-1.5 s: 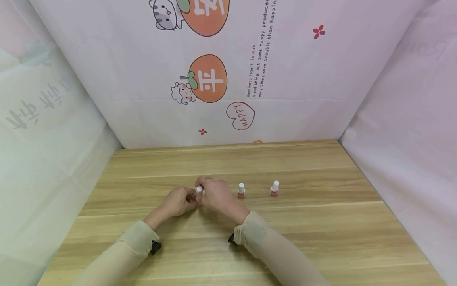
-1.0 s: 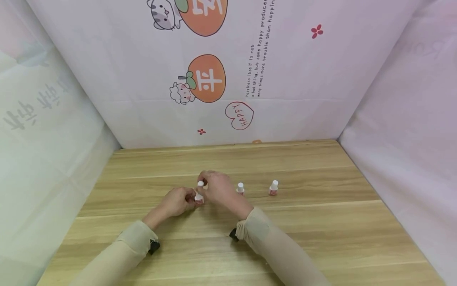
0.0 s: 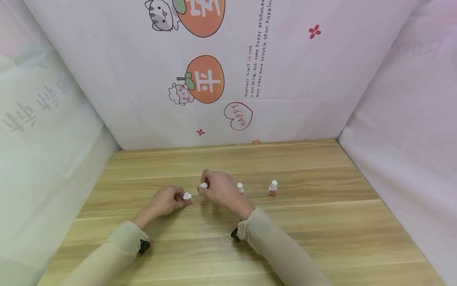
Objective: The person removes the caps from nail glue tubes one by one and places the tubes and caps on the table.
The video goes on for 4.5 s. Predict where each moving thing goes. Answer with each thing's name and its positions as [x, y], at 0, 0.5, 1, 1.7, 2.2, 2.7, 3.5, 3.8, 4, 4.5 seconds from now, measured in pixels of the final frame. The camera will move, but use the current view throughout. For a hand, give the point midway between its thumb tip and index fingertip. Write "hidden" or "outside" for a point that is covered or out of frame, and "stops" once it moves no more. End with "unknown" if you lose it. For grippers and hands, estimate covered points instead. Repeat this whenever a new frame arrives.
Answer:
pink nail glue bottle: [187, 198] [175, 197] [166, 197] [156, 196] stops
white brush cap: [204, 186] [201, 188] [193, 192] [178, 192] [173, 194] [170, 196] stops
left hand: [190, 203] [179, 202] [169, 201] [160, 201] [158, 201] [157, 201] [155, 201] [154, 205] [154, 207] [156, 212]
right hand: [206, 186] [200, 189] [195, 193] [180, 192] [176, 195] [173, 197] [177, 195] [183, 196] stops

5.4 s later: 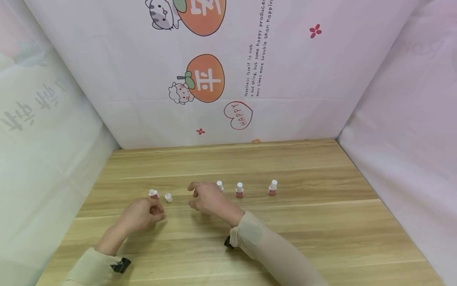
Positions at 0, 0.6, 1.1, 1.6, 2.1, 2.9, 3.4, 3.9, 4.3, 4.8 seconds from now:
pink nail glue bottle with white cap: [220, 186] [220, 186] [220, 186] [220, 186] [219, 188] [218, 187] [212, 191] [206, 194] stops
left hand: [168, 216] [177, 215] [188, 209] [196, 207] [205, 202] stops
right hand: [193, 197] [203, 194] [211, 190] [219, 185] [223, 182] [222, 187] [216, 190] [210, 193] stops

